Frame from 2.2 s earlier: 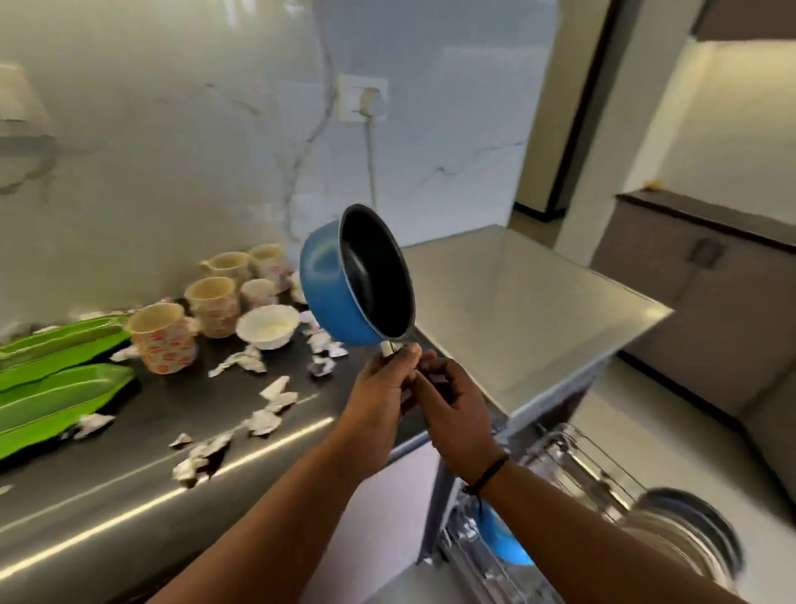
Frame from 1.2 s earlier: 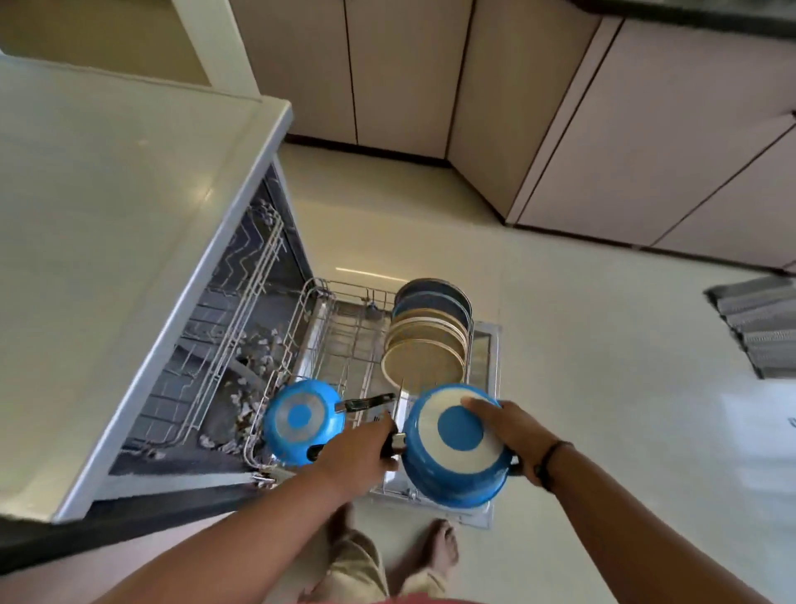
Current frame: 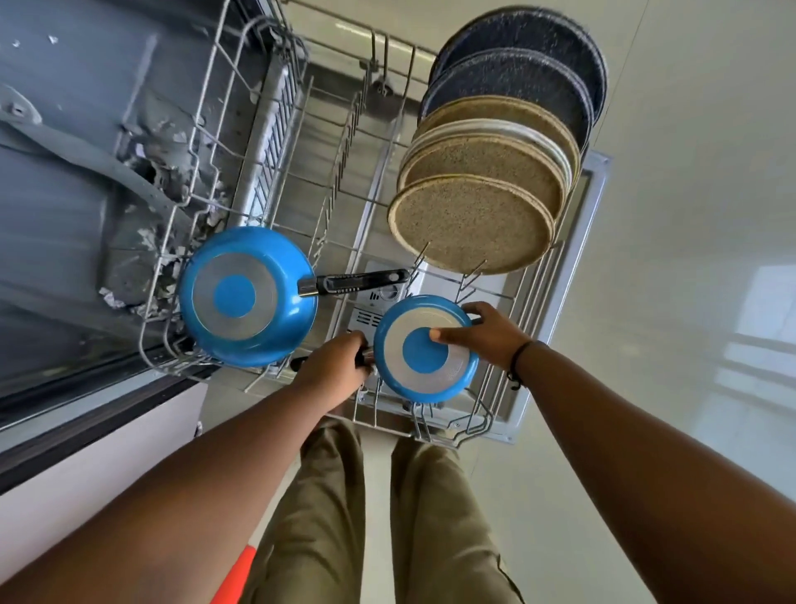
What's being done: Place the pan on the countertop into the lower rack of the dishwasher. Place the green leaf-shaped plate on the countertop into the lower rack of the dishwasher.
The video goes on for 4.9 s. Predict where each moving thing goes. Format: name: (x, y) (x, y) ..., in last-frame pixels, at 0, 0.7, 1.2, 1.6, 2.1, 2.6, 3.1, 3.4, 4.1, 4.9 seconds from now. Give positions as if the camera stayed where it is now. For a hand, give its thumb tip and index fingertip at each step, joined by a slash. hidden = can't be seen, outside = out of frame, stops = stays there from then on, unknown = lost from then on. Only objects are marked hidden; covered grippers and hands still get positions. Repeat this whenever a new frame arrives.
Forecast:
left hand: (373, 366)/(369, 351) (369, 359)/(365, 340) (372, 368)/(362, 340) (318, 388)/(304, 351) (46, 570)/(23, 428) unknown
right hand: (428, 332)/(457, 309) (430, 323)/(465, 316) (427, 329)/(461, 318) (381, 371)/(405, 316) (262, 509)/(274, 372) unknown

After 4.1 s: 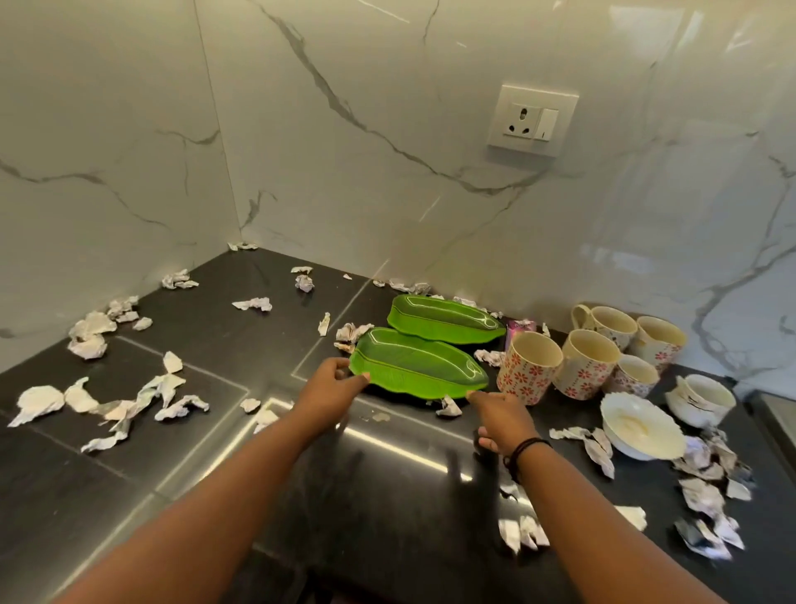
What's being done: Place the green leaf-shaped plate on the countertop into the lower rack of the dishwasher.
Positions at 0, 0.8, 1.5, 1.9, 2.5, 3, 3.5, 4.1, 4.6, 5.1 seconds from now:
green leaf-shaped plate: (418, 365) (420, 368) (741, 543) outside hidden outside outside outside outside outside
left hand: (369, 377)/(354, 367) (355, 362)/(360, 357) (638, 568)/(636, 525) outside unknown
right hand: (466, 393)/(478, 406) (477, 382)/(475, 381) outside/(789, 561) outside unknown

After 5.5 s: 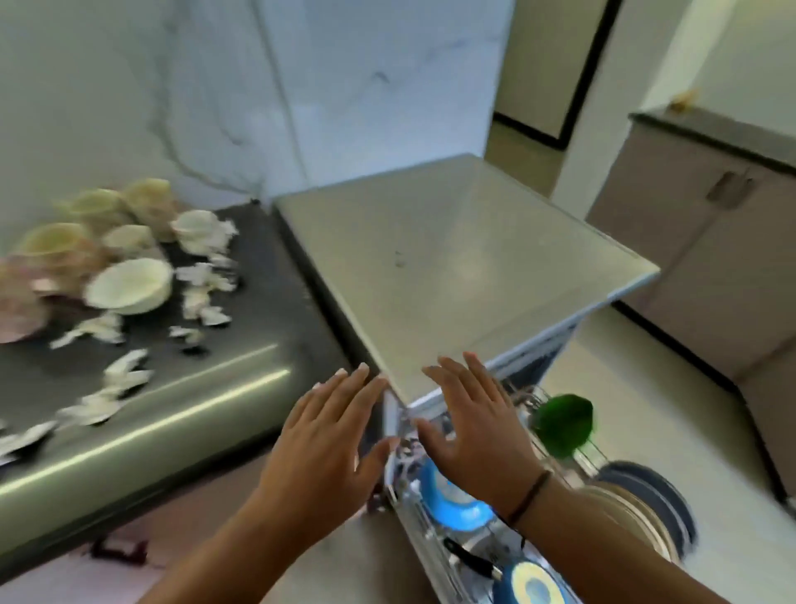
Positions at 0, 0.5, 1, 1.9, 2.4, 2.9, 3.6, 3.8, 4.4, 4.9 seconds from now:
green leaf-shaped plate: outside outside outside outside outside (26, 312) (660, 432) (655, 471) (584, 429) (565, 415)
left hand: (391, 442)/(378, 381) outside outside outside outside outside (612, 418)/(617, 417) (611, 444)/(601, 442) (564, 409)/(565, 404) (548, 401)/(544, 397)
right hand: (416, 421)/(426, 372) (1, 468)/(10, 382) outside outside outside (78, 288)/(79, 266) (701, 450)/(708, 443) (698, 500)/(717, 503) (611, 451)/(608, 456) (586, 431)/(583, 432)

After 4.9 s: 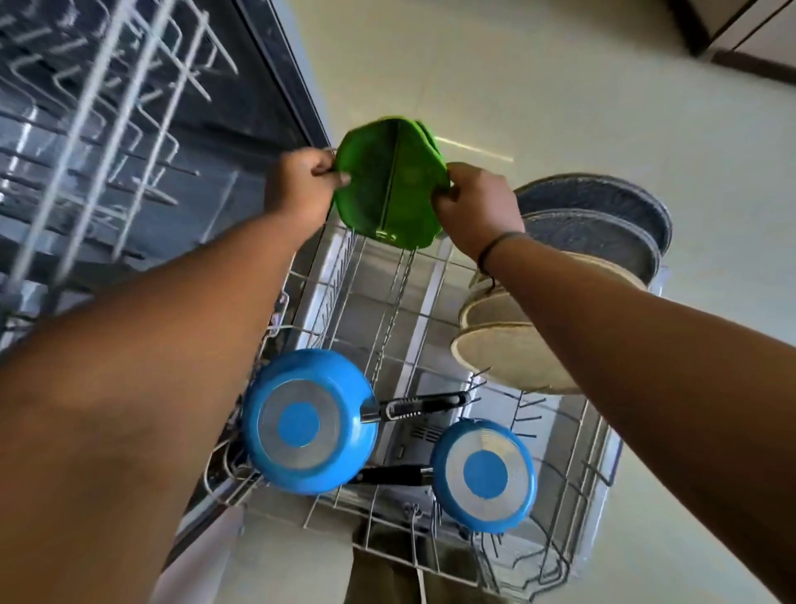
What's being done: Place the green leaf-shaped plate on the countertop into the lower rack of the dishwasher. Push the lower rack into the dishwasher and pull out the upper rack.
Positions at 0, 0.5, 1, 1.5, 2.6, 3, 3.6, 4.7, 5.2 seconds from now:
green leaf-shaped plate: (391, 183) (383, 214) (60, 94) stops
lower wire dishwasher rack: (423, 367) (423, 367) (423, 367) (423, 367) (423, 367) (423, 367) (429, 366) (232, 312) (210, 315)
left hand: (350, 178)/(341, 172) (342, 207)/(333, 202) (365, 299)/(337, 273) (377, 529)/(343, 488) outside (657, 525)/(656, 521) (553, 535)/(557, 513) (290, 423)/(296, 419) (255, 424)/(246, 423)
right hand: (440, 190)/(438, 195) (429, 224)/(422, 214) (464, 307)/(452, 268) (477, 423)/(449, 374) outside/(762, 482) (738, 364)/(731, 358) (621, 310)/(589, 315) (355, 243)/(337, 247) (309, 224)/(297, 218)

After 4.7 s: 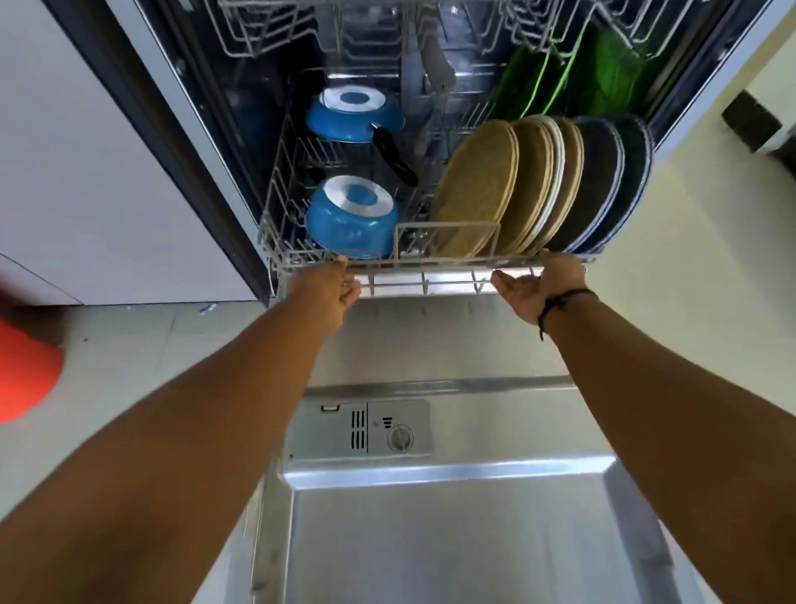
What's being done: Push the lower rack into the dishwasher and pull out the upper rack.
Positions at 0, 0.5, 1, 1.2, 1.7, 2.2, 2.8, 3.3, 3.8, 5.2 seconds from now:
lower wire dishwasher rack: (429, 187) (429, 159) stops
upper wire dishwasher rack: (435, 25) (435, 25) (435, 25) (435, 25) (435, 25) (435, 25) (435, 25) (436, 61) (458, 40) (495, 11)
left hand: (349, 259)/(355, 263) (345, 224)/(341, 221) outside/(292, 563) unknown
right hand: (540, 255)/(523, 250) (542, 200)/(534, 202) (560, 595)/(607, 545) unknown

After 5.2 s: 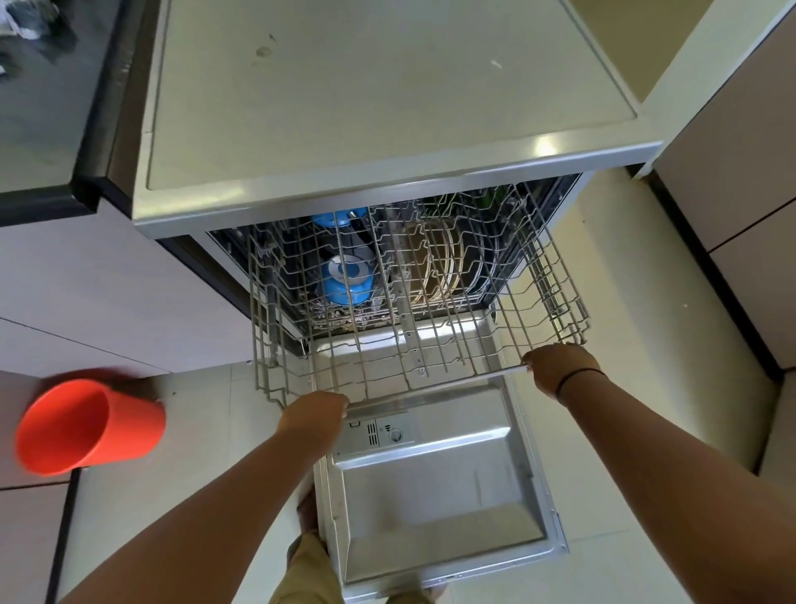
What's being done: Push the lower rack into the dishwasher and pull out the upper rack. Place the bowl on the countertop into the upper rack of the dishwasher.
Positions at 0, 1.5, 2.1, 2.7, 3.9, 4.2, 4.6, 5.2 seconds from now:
upper wire dishwasher rack: (410, 305) (416, 357) (296, 328) stops
white scalloped bowl: outside outside outside outside outside outside (237, 117) (522, 443)
left hand: (329, 409)/(345, 407) (334, 534)/(342, 481) outside/(6, 343) outside outside outside (24, 59)/(89, 86) (391, 377)/(410, 364)
right hand: (548, 365)/(524, 358) (539, 479)/(539, 459) (114, 349)/(149, 344) outside outside outside (143, 25)/(210, 60) (540, 427)/(530, 427)

